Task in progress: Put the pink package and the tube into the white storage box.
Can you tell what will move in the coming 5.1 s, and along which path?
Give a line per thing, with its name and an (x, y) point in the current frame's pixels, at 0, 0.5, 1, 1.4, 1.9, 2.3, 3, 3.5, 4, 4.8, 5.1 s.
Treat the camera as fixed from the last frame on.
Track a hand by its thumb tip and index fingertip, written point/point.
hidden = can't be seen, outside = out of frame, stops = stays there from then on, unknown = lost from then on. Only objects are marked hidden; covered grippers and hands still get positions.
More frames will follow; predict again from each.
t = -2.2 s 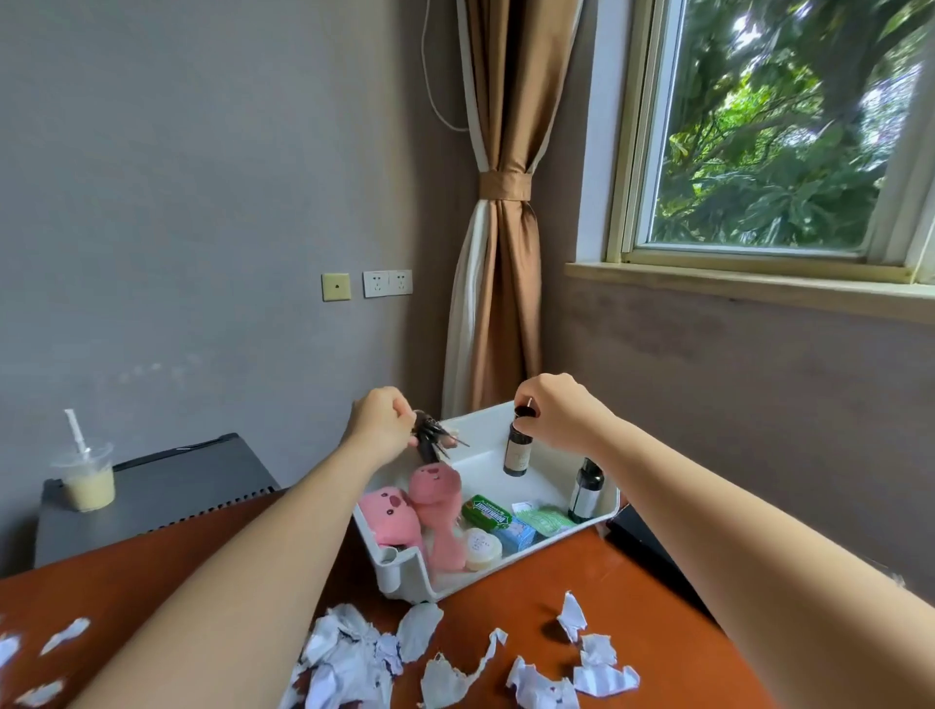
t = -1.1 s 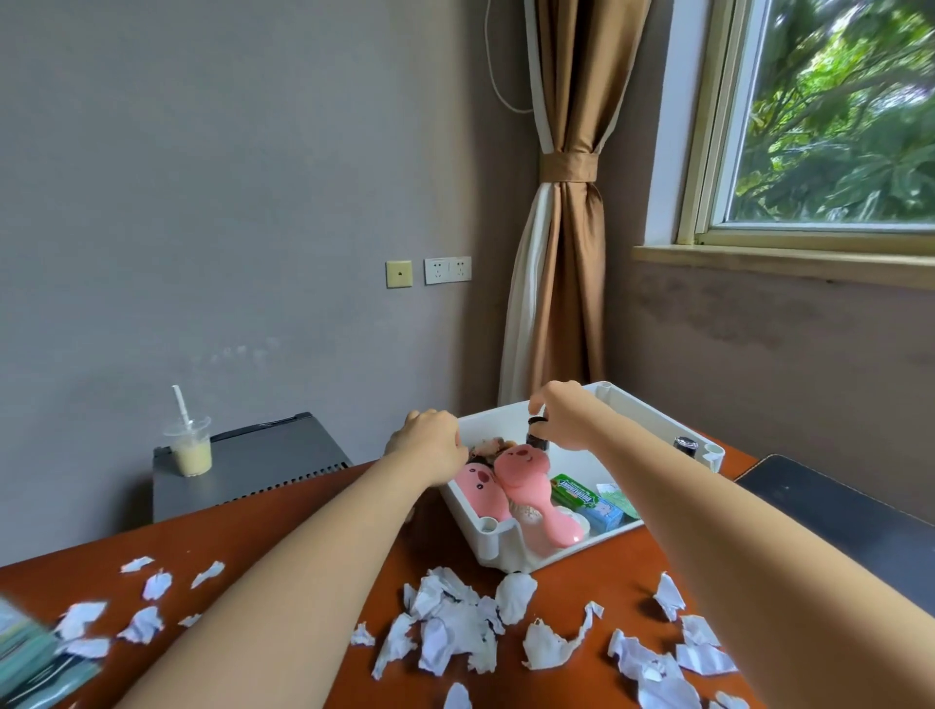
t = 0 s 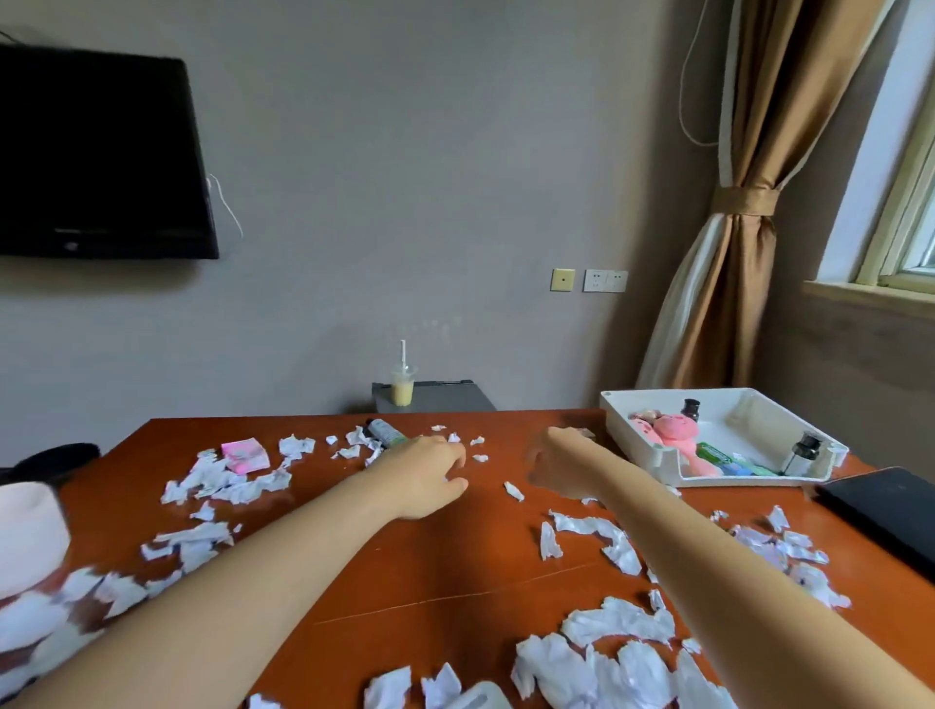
pink package: (244, 455) (244, 455) (257, 458) (261, 463) (271, 486) (280, 493) (278, 534) (284, 525) (398, 531) (713, 445) (719, 431)
gray-green tube with black cap: (387, 434) (387, 434) (384, 433) (386, 434) (383, 465) (394, 494) (406, 508) (420, 492) (528, 453) (822, 422) (803, 404)
left hand: (468, 472)/(464, 461) (302, 495)/(303, 463) (257, 441)/(251, 419) (267, 446)/(242, 430) (257, 475)/(241, 464) (262, 478)/(271, 462) (265, 524)/(276, 519) (272, 513)/(284, 494) (406, 514)/(404, 492) (691, 420)/(707, 382) (695, 405)/(715, 397)
right hand: (529, 471)/(531, 461) (424, 480)/(427, 479) (390, 446)/(384, 431) (388, 446)/(381, 424) (395, 474)/(387, 448) (382, 509)/(397, 482) (384, 506)/(412, 490) (402, 492)/(421, 472) (512, 456)/(525, 438) (808, 407)/(807, 398) (806, 409)/(793, 391)

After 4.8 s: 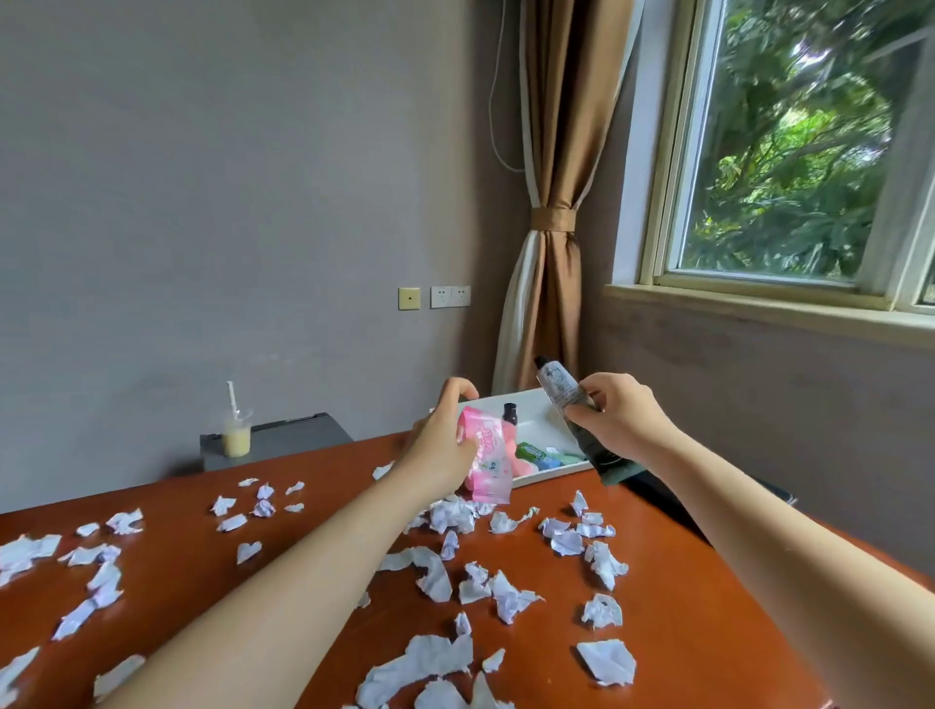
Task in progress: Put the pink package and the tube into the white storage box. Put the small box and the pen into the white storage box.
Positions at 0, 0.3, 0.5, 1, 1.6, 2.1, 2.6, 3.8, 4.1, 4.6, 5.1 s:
pink package: (488, 455) (512, 434) (530, 413) (543, 423) (543, 438) (548, 446) (533, 438) stops
gray-green tube with black cap: (580, 414) (578, 397) (583, 395) (563, 413) (573, 444) (574, 444) (562, 436) stops
left hand: (473, 433)/(481, 393) (493, 413)/(508, 402) (509, 396)/(521, 386) (530, 393)/(536, 391) (523, 409)/(533, 397) (532, 427)/(535, 421) (533, 405)/(522, 410) outside outside outside outside
right hand: (566, 402)/(569, 394) (580, 401)/(572, 386) (578, 391)/(576, 381) (554, 407)/(564, 403) (562, 421)/(561, 404) (567, 420)/(565, 410) (550, 401)/(551, 399) outside outside outside outside

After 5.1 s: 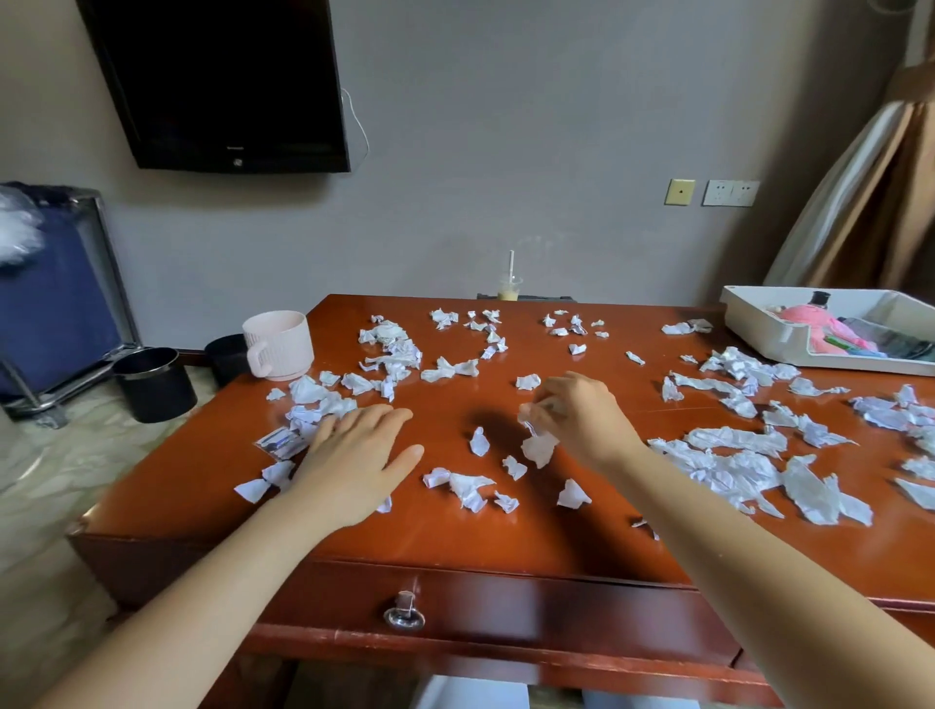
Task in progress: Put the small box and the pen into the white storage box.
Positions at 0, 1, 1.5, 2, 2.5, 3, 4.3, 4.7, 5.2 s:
small white rounded box: (542, 415) (517, 403) (621, 367) (856, 353) outside (927, 303) (881, 322) (885, 318) hidden
small purple-striped clear pack: (278, 440) (304, 416) (487, 377) (743, 344) (872, 309) (868, 293) (834, 320) stops
left hand: (418, 438)/(411, 403) (311, 426)/(305, 403) (489, 359)/(489, 352) (745, 317)/(746, 328) (852, 288)/(866, 288) (843, 282)/(856, 285) (826, 296)/(828, 286) (850, 280)/(841, 285) (844, 268)/(831, 267)
right hand: (520, 403)/(531, 413) (507, 401)/(509, 377) (622, 364)/(624, 327) (857, 351)/(861, 315) outside outside (898, 312)/(901, 306) (904, 293)/(897, 295) (873, 284)/(874, 281)

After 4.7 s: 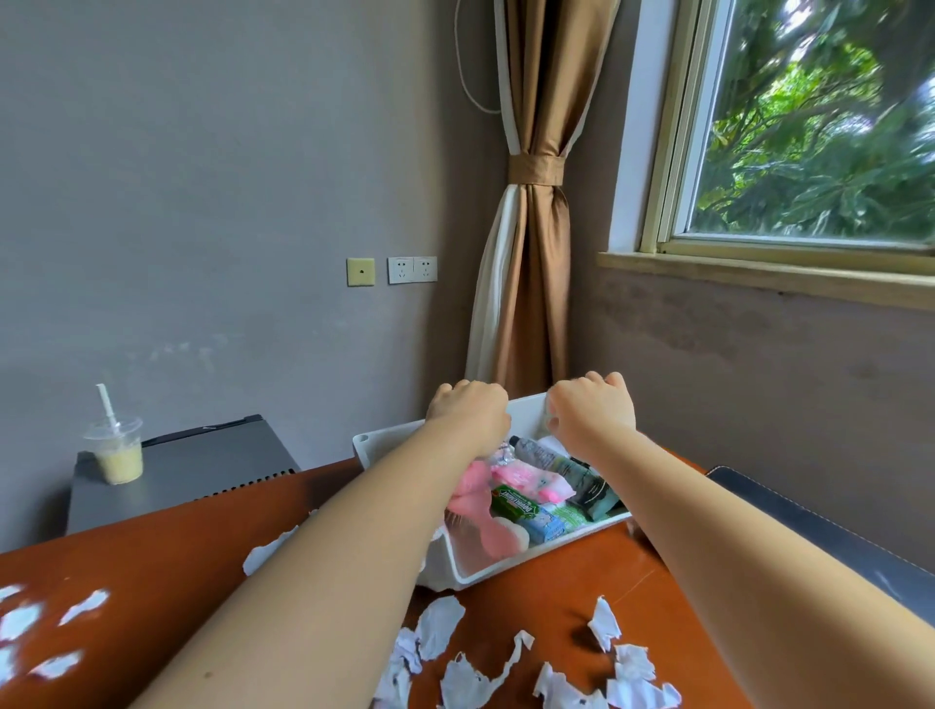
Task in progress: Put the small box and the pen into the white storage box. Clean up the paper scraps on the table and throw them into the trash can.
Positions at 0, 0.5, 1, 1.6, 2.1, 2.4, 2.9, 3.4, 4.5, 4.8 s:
left hand: (500, 404)/(496, 407) (449, 450)/(442, 434) outside unknown
right hand: (560, 409)/(554, 410) (507, 455)/(512, 439) outside unknown

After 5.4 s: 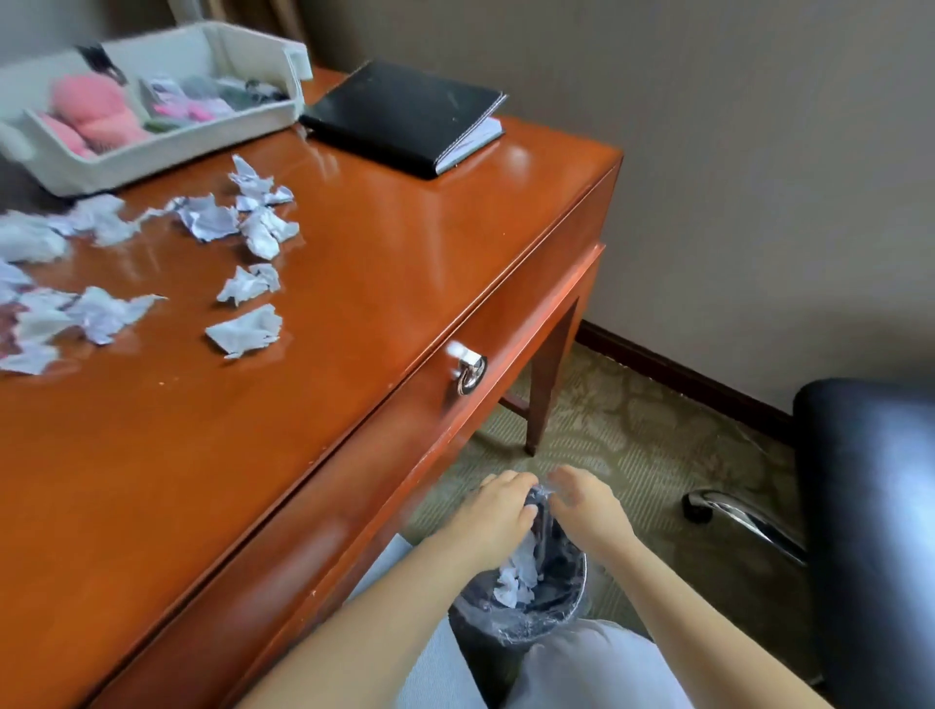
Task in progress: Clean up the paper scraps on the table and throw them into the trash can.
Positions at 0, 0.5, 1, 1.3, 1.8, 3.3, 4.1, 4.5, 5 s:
bunch of white paper scraps: (73, 314) (73, 314) (73, 314) (73, 314) (73, 314) (56, 307) (65, 292) outside hidden
left hand: (531, 498)/(533, 476) (525, 429)/(524, 427) outside/(18, 499) outside (19, 361)/outside (32, 309)/(5, 292) (45, 295)/(47, 268) outside outside
right hand: (555, 496)/(543, 483) (520, 405)/(504, 408) (158, 457)/(150, 441) (38, 488)/(53, 366) (111, 363)/(177, 261) (65, 325)/(40, 268) (74, 302)/(69, 279) (63, 273)/(99, 291) (49, 246)/(136, 289)

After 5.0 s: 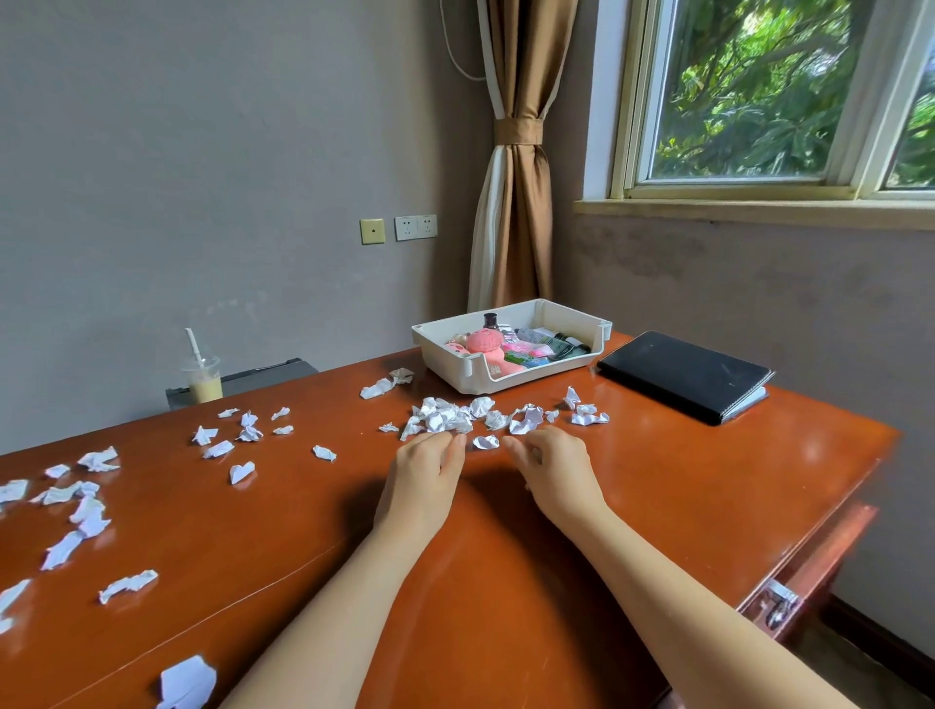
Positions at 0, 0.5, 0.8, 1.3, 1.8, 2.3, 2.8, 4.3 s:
left hand: (457, 428)/(450, 459) (590, 426)/(580, 484) (824, 528)/(805, 594) (867, 692)/outside outside outside outside/(878, 703) (465, 430)/(421, 397)
right hand: (503, 435)/(533, 468) (632, 410)/(680, 460) (820, 505)/(870, 581) (874, 694)/outside outside outside outside (522, 436)/(561, 389)

